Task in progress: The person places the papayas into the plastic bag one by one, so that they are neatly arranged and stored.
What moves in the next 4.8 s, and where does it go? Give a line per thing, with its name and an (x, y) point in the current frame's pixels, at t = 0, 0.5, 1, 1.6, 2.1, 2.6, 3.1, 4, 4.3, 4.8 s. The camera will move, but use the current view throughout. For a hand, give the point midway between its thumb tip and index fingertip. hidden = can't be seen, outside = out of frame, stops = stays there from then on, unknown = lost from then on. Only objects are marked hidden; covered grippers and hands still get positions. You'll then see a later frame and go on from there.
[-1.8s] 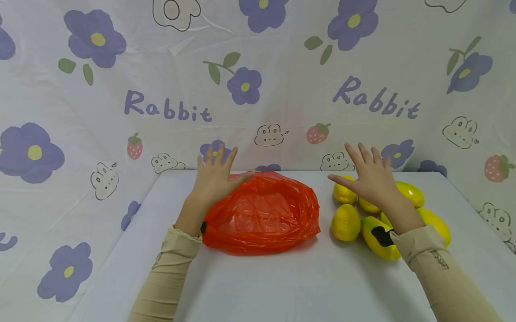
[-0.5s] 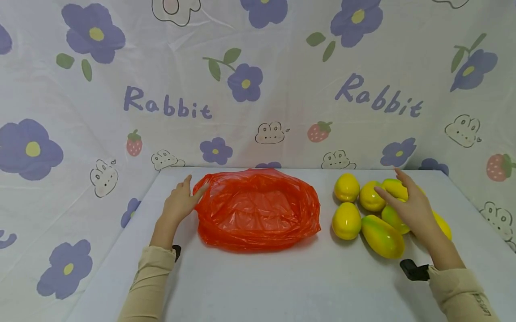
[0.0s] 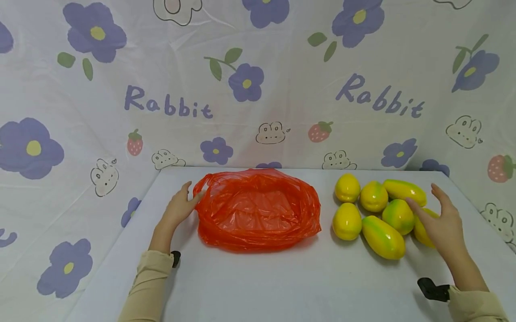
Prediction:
yellow papaya with green streak: (429, 229) (429, 229) (429, 229) (433, 228) (440, 227) (448, 224) (452, 219) (415, 192) (400, 188) (372, 183)
right hand: (412, 189) (427, 202) (426, 211) (427, 211) (432, 210) (443, 208) (445, 204) (408, 179) (395, 174) (368, 168)

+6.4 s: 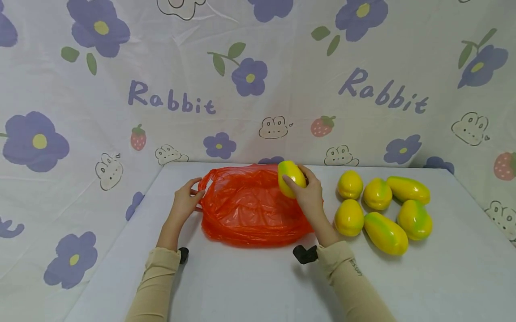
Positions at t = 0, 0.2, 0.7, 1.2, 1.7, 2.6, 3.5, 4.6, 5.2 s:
yellow papaya with green streak: (291, 179) (282, 181) (262, 186) (249, 194) (239, 200) (229, 211) (223, 211) stops
right hand: (293, 169) (284, 171) (266, 175) (253, 182) (245, 188) (235, 197) (231, 199) (234, 198) (238, 192)

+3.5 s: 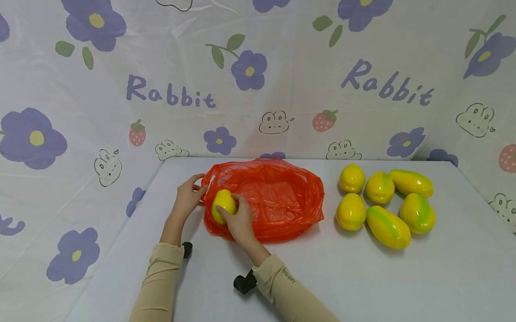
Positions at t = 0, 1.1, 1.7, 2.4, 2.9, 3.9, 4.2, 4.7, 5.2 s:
right hand: (232, 196) (234, 194) (239, 188) (250, 179) (261, 174) (298, 166) (307, 165) (329, 166) (345, 166)

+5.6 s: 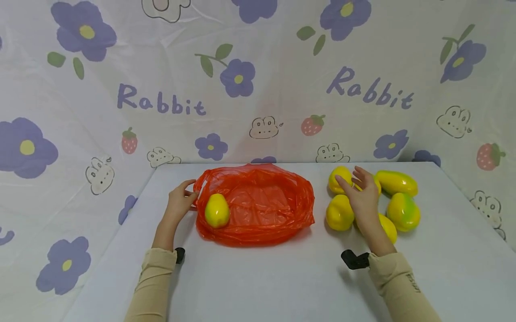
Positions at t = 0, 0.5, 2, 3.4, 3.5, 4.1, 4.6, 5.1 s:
yellow papaya with green patch: (403, 212) (403, 212) (403, 212) (402, 211) (402, 211) (408, 206) (403, 194) (384, 180)
right hand: (345, 170) (357, 170) (404, 183) unknown

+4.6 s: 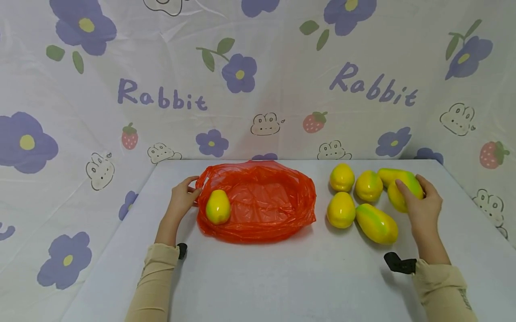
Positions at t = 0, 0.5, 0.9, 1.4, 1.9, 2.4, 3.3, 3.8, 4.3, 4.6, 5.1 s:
yellow papaya with green patch: (406, 192) (386, 178) (367, 173) (340, 170) (318, 170) (300, 174) (271, 183) (259, 190) (250, 195) (245, 199) (242, 202)
right hand: (400, 175) (382, 164) (363, 158) (339, 155) (317, 157) (299, 161) (272, 170) (261, 176) (253, 180) (248, 183) (245, 187)

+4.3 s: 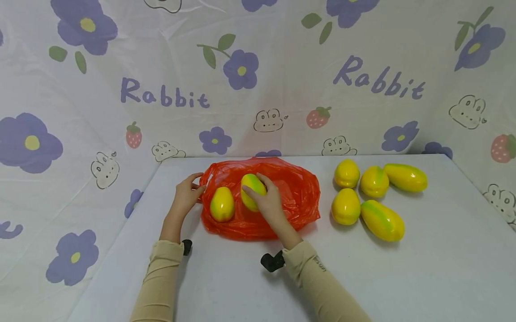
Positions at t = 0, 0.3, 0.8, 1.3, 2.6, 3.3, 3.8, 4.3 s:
yellow papaya with green patch: (253, 192) (248, 196) (245, 200) (244, 204) stops
right hand: (256, 178) (251, 181) (248, 185) (248, 188) (250, 188) (260, 181) (271, 177) (286, 174)

